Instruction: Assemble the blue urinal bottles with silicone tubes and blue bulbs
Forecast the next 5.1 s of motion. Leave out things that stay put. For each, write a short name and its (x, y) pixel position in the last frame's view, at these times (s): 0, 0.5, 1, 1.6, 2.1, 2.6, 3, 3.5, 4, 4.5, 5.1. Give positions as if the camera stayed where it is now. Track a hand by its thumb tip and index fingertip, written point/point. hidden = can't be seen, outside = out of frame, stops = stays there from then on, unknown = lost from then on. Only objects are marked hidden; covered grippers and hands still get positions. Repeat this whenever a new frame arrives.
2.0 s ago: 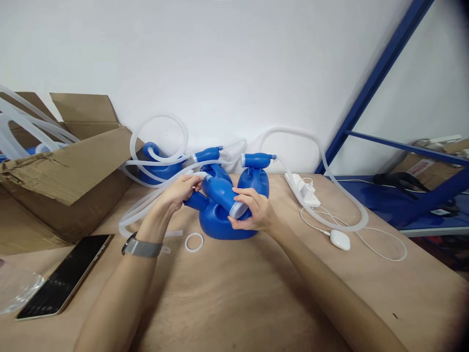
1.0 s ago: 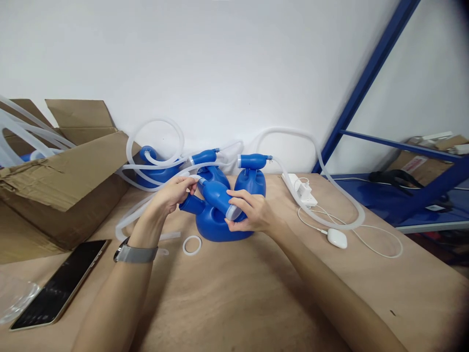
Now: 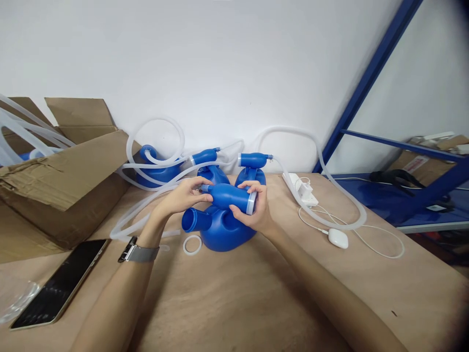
blue urinal bottle: (222, 230) (227, 232) (229, 232) (223, 229) (221, 225) (226, 218) (219, 224) stops
blue bulb with clip: (229, 197) (234, 196) (235, 195) (231, 192) (229, 189) (247, 183) (219, 198) (205, 196) (187, 187) (169, 187) (141, 167)
translucent silicone tube with cap: (136, 211) (128, 215) (125, 218) (114, 214) stops
white plastic ring: (250, 202) (257, 196) (258, 194) (252, 197) (246, 195) (279, 185) (246, 194) (231, 185) (212, 179) (191, 184) (161, 158)
translucent round lid with strap: (254, 203) (260, 196) (262, 194) (255, 198) (250, 195) (284, 184) (250, 193) (236, 184) (223, 175) (205, 210) (231, 226)
left hand: (215, 196)/(214, 188) (219, 198)/(197, 198) (222, 196)/(199, 198) (216, 203)/(212, 184) (201, 230)/(212, 206) (201, 213)/(212, 200) (204, 205)/(209, 167) (221, 207)/(219, 163) (204, 207)/(200, 173) (185, 200)/(178, 180) (161, 177)/(147, 166)
right hand: (233, 206)/(249, 194) (235, 201)/(253, 186) (238, 198)/(255, 184) (232, 199)/(251, 188) (228, 195)/(245, 184) (255, 188)/(273, 172) (224, 202)/(241, 182) (207, 182)/(226, 177) (204, 174)/(224, 166) (184, 217)/(191, 194) (209, 201)/(194, 197)

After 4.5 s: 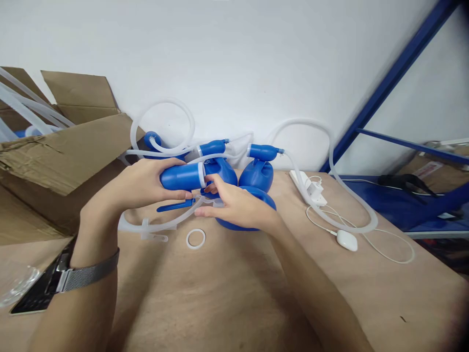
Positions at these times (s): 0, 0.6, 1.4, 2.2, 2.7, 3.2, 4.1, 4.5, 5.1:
blue urinal bottle: (242, 221) (242, 221) (242, 221) (242, 221) (242, 221) (242, 221) (257, 213) stops
blue bulb with clip: (180, 177) (150, 153) (185, 188) (174, 200) (170, 204) (169, 209) stops
white plastic ring: (202, 175) (171, 144) (204, 187) (203, 219) (216, 224) (215, 173) (222, 181) (220, 185) (219, 188)
translucent round lid with strap: (215, 203) (242, 222) (234, 256) stops
left hand: (196, 192)/(187, 170) (172, 165)/(155, 153) (193, 206)/(195, 180) unknown
right hand: (195, 210)/(201, 187) (221, 195)/(204, 189) (199, 200)/(210, 196) (208, 229)/(213, 226) (221, 231)/(223, 233) (215, 177)/(218, 180) (241, 202)/(236, 187) (241, 204)/(236, 188) (242, 207)/(236, 190)

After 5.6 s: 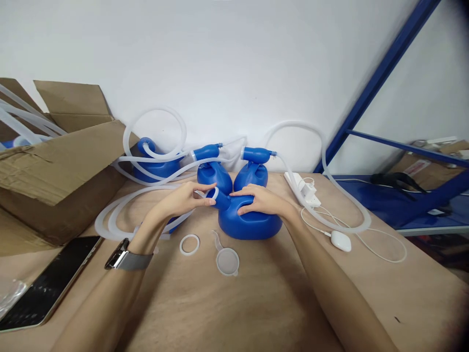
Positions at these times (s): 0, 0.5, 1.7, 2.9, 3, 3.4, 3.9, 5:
blue urinal bottle: (250, 218) (250, 222) (263, 209) stops
blue bulb with clip: (157, 216) (157, 216) (168, 211) (185, 198) (188, 197) (192, 195) (151, 206) (175, 176)
white plastic ring: (190, 244) (190, 244) (190, 244) (226, 193) (227, 194) (226, 190) (172, 201) (206, 170)
white plastic ring: (212, 194) (214, 203) (221, 189) stops
translucent round lid with strap: (227, 261) (227, 261) (227, 261) (227, 261) (227, 261) (227, 261) (227, 263) (210, 167)
left hand: (218, 202)/(219, 188) (222, 164)/(231, 192) (180, 213)/(178, 204) (217, 217)/(218, 180) (216, 215)/(218, 179) (213, 207)/(213, 174) (169, 208)/(162, 199) (208, 191)/(199, 165)
right hand: (235, 213)/(229, 195) (236, 218)/(228, 199) (210, 231)/(203, 212) (201, 208)/(201, 166) (200, 206)/(201, 167) (198, 203)/(206, 161) (218, 269)/(207, 243) (203, 201)/(204, 154)

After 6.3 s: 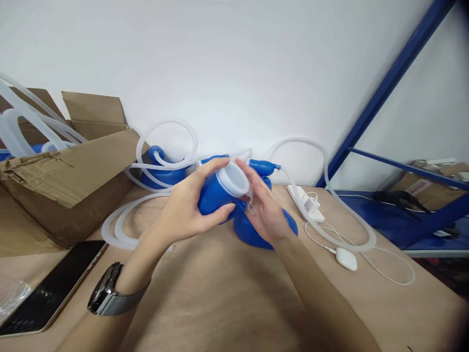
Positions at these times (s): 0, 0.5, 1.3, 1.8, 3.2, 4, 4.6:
blue bulb with clip: (216, 195) (219, 193) hidden hidden (162, 212) (160, 222) (159, 220)
translucent silicone tube with cap: (112, 227) (112, 227) (112, 227) (112, 227) (112, 227) (112, 227) (147, 233)
white plastic ring: (229, 187) (229, 186) (203, 168) (203, 168) hidden hidden hidden
translucent round lid with strap: (234, 179) (235, 178) (206, 160) (205, 160) hidden hidden hidden
left hand: (229, 204)/(229, 159) (232, 202)/(227, 160) (214, 190)/(200, 142) (215, 189)/(197, 141) (179, 208)/(177, 191) (175, 217)/(173, 201) (184, 202)/(181, 194)
right hand: (250, 176)/(231, 157) (247, 171)/(217, 172) (233, 193)/(233, 193) (235, 197)/(223, 190) (168, 285)/(166, 261) (208, 218)/(208, 212) (206, 200)/(203, 198)

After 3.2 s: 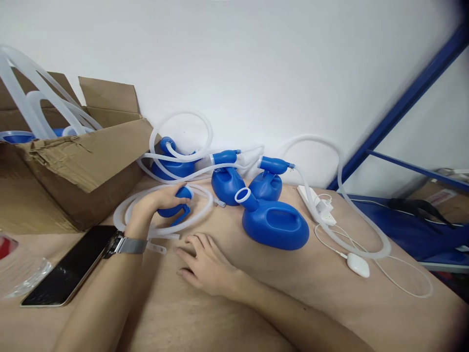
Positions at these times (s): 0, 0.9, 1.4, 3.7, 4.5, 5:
blue bulb with clip: (174, 203) (173, 213) (174, 211) (185, 213) stops
translucent silicone tube with cap: (174, 230) (174, 230) (176, 221) (189, 241) (193, 225) (202, 219)
left hand: (189, 200)/(187, 183) (185, 209)/(183, 193) (195, 195)/(192, 187) (130, 226)/(140, 224) (168, 259)/(171, 235) (223, 185)/(206, 175)
right hand: (178, 274)/(176, 251) (216, 212)/(217, 206) (218, 194)/(214, 192) (255, 176)/(252, 170) (230, 195)/(227, 186) (224, 204)/(219, 193)

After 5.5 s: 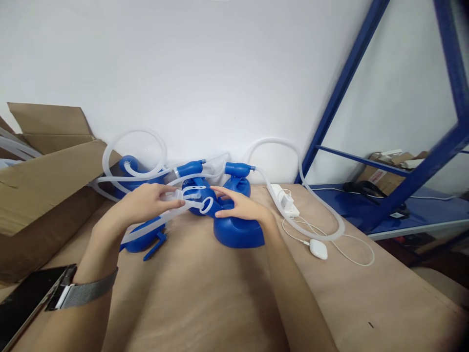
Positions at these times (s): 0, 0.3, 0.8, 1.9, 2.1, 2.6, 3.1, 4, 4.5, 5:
blue urinal bottle: (238, 227) (237, 229) (238, 230) (234, 241) (235, 239) (235, 241) (237, 245) (244, 244) stops
translucent silicone tube with cap: (143, 230) (103, 236) (100, 238) (108, 238) (111, 235) (107, 238) (100, 243) (93, 242) (102, 248) (101, 252)
white plastic ring: (207, 204) hidden hidden (201, 232) (202, 232) (202, 231) hidden hidden hidden hidden
left hand: (188, 200)/(180, 191) (208, 211)/(203, 198) (209, 213)/(207, 196) (208, 216)/(210, 216) (207, 213)/(210, 217) (207, 213)/(211, 217) (203, 228)/(210, 220) (215, 223)/(224, 212) (222, 222)/(219, 218) (217, 218)/(213, 221)
right hand: (214, 216)/(208, 189) (217, 222)/(217, 207) (221, 238)/(216, 211) (205, 225)/(210, 226) (203, 223)/(209, 226) (210, 227)/(209, 224) (201, 231)/(216, 225) (221, 215)/(218, 205) (222, 224)/(216, 216) (221, 226)/(217, 227)

